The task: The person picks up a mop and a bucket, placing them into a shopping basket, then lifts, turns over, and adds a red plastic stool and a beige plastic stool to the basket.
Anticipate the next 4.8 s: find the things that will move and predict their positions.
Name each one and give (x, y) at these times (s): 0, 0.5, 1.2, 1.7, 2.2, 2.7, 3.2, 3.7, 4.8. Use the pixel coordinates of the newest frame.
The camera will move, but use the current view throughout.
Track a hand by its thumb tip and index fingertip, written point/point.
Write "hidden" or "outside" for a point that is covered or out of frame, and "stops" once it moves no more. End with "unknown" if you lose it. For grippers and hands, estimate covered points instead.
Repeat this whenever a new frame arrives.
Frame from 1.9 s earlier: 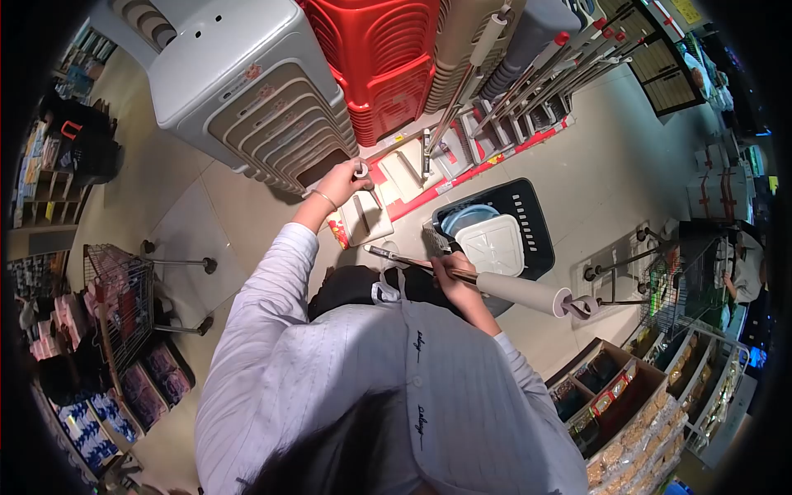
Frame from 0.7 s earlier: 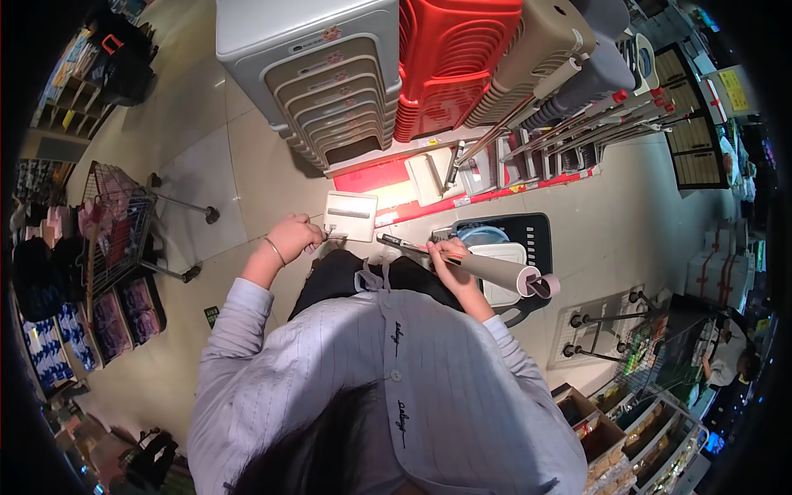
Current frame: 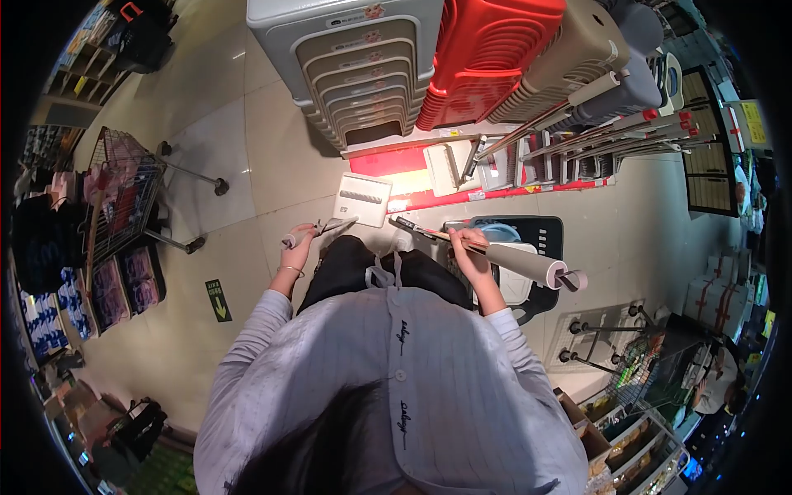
white long-handled dustpan: (358, 205) (369, 206) (365, 206) (365, 207) (386, 202) (406, 216) (430, 221) (427, 222) (411, 200)
broom with steel pole and beige grip: (464, 243) (484, 228) (490, 229) (486, 223) (487, 207) (443, 182) (445, 184) (443, 178) (435, 192)
left hand: (313, 233)/(309, 227) (254, 234)/(253, 228) (274, 221)/(274, 216) (297, 192)/(293, 195) (354, 163)/(340, 166) (427, 181)/(416, 166) (439, 187)/(453, 153) (452, 182)/(442, 172) (442, 217)/(445, 202)
right hand: (451, 232)/(454, 242) (473, 214)/(475, 228) (480, 216)/(481, 227) (477, 214)/(481, 222) (476, 203)/(479, 204) (446, 186)/(443, 172) (439, 188)/(430, 167) (417, 195)/(440, 161) (408, 222)/(414, 196)

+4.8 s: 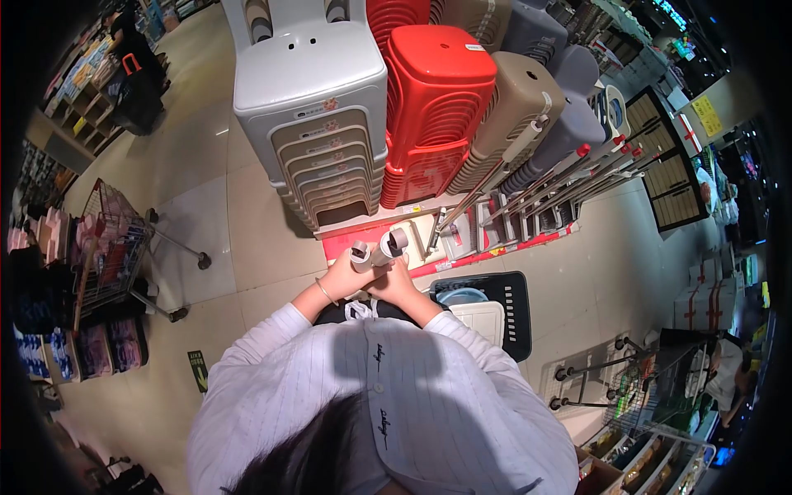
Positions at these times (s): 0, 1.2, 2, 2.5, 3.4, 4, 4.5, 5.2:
white long-handled dustpan: (361, 260) (364, 253) (381, 236) (390, 227) (389, 265) stops
broom with steel pole and beige grip: (386, 255) (386, 245) (397, 225) (403, 211) (402, 200) (395, 196) (407, 191) (407, 188)
left hand: (387, 272)/(390, 259) (400, 260)/(393, 252) (423, 250)/(410, 229) (417, 245)/(413, 222) (394, 232)/(394, 214) (390, 219)/(398, 201) (398, 229)/(404, 201) (399, 234)/(404, 224)
right hand: (365, 283)/(369, 260) (359, 280)/(366, 253) (383, 249)/(384, 242) (385, 242)/(388, 233) (389, 205)/(390, 197) (390, 200)/(390, 179) (388, 202)/(387, 189) (393, 201)/(391, 179)

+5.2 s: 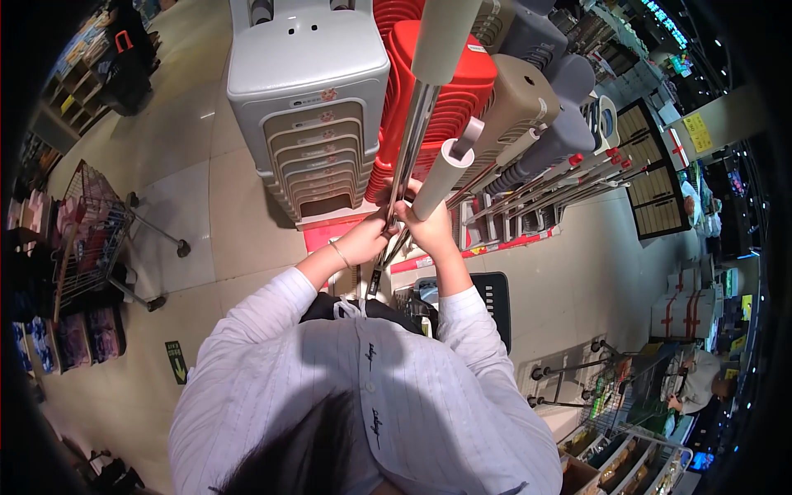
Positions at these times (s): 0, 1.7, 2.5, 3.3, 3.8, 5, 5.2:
white long-handled dustpan: (381, 265) (363, 266) (372, 239) (378, 229) stops
broom with steel pole and beige grip: (400, 186) (388, 212) (408, 199) (413, 185) stops
dark wheeled shopping basket with containers: (468, 312) (468, 312) (468, 312) (468, 312) (449, 325) (505, 325) (514, 320)
left hand: (392, 233)/(397, 223) (374, 231)/(378, 217) (291, 288)/(290, 283) (317, 282)/(307, 284) (358, 309)/(349, 314) (457, 347)/(455, 334) (466, 340)/(464, 328)
right hand: (393, 201)/(392, 179) (388, 222)/(395, 213) (409, 208)/(412, 200) (441, 257)/(455, 246) (423, 357)/(437, 360) (463, 355)/(463, 357) (471, 350)/(473, 350)

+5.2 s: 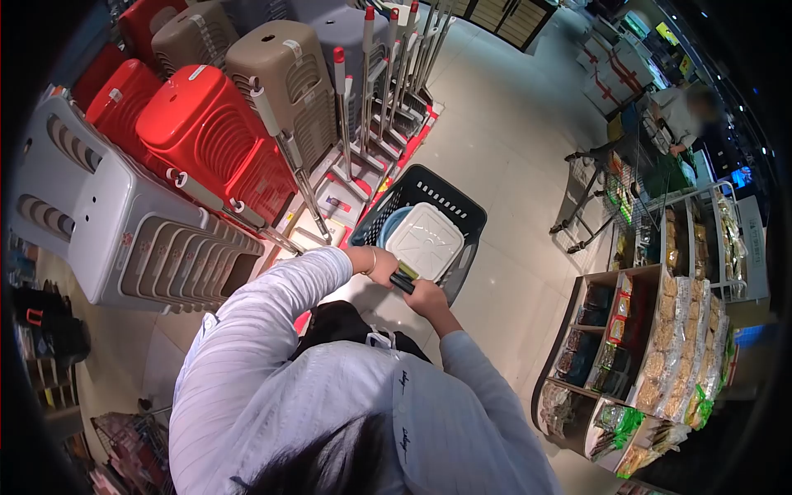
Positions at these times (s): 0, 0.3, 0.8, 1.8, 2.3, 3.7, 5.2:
dark wheeled shopping basket with containers: (418, 233) (432, 215) (447, 184) (448, 164) (458, 148) (471, 141) (436, 154)
left hand: (390, 290)/(382, 280) (400, 264)/(397, 257) (423, 233)/(419, 231) (449, 207)/(446, 205) (460, 184)/(456, 183) (459, 166)/(460, 159) (183, 121)/(167, 149)
right hand: (403, 294)/(410, 290) (415, 272)/(422, 270) (441, 243)/(445, 244) (465, 215)/(469, 215) (475, 193)/(478, 194) (472, 169)/(480, 175) (245, 67)/(252, 71)

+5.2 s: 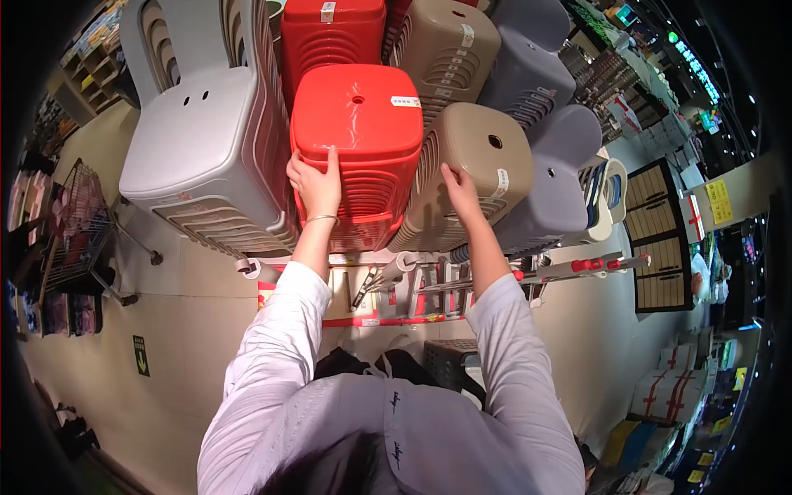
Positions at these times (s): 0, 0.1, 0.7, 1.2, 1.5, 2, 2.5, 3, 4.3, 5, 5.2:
red plastic stool: (356, 130) (357, 129) (367, 98) (430, 27) outside (626, 177) (618, 352) (480, 415) (334, 421) (329, 401) (321, 404)
left hand: (335, 152)/(298, 153) (326, 139)/(288, 146) (321, 96)/(285, 99) (318, 15)/outside (112, 69)/outside (493, 129)/(512, 73) outside outside (248, 437)/(226, 416) (261, 491)/(244, 481) outside
right hand: (445, 166)/(448, 167) (428, 136)/(438, 135) (440, 86)/(439, 80) (595, 55)/(573, 41) (725, 200)/(729, 119) (687, 331)/(677, 287) (619, 392)/(614, 368) (558, 427)/(548, 413) (409, 464)/(395, 457) (390, 440)/(380, 434) (379, 449)/(365, 444)

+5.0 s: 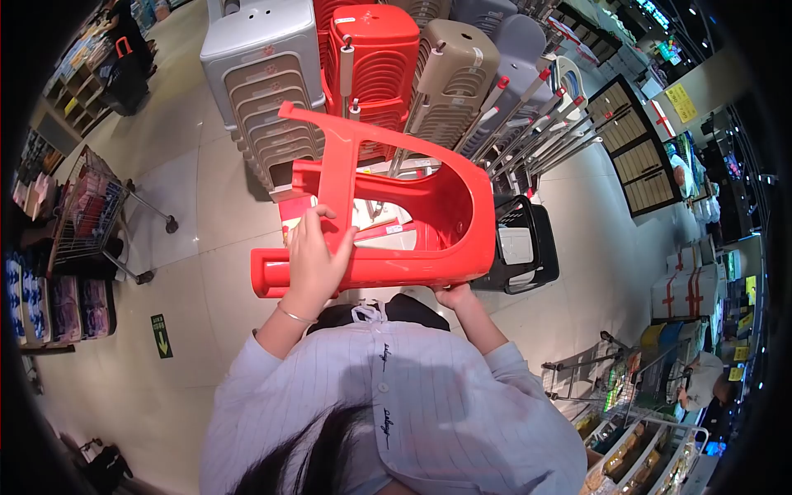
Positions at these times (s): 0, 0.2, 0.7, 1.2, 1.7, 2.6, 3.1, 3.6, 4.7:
red plastic stool: (390, 210) (385, 198) (358, 211) (321, 169) (306, 184) (374, 222) (397, 203) (423, 172) (661, 178)
left hand: (350, 234)/(330, 217) (370, 262)/(354, 237) (252, 256)/(256, 262) (279, 244)/(296, 232) (327, 266)/(323, 241) (253, 256)/(276, 253) (288, 251)/(314, 259) (321, 204)/(350, 209) (566, 139)/(575, 170)
right hand: (451, 265)/(440, 262) (446, 264)/(431, 260) (456, 249)/(435, 238) (369, 224)/(389, 181) (393, 239)/(398, 198) (495, 221)/(465, 213) (495, 211)/(478, 203) (544, 178)/(530, 170) unknown

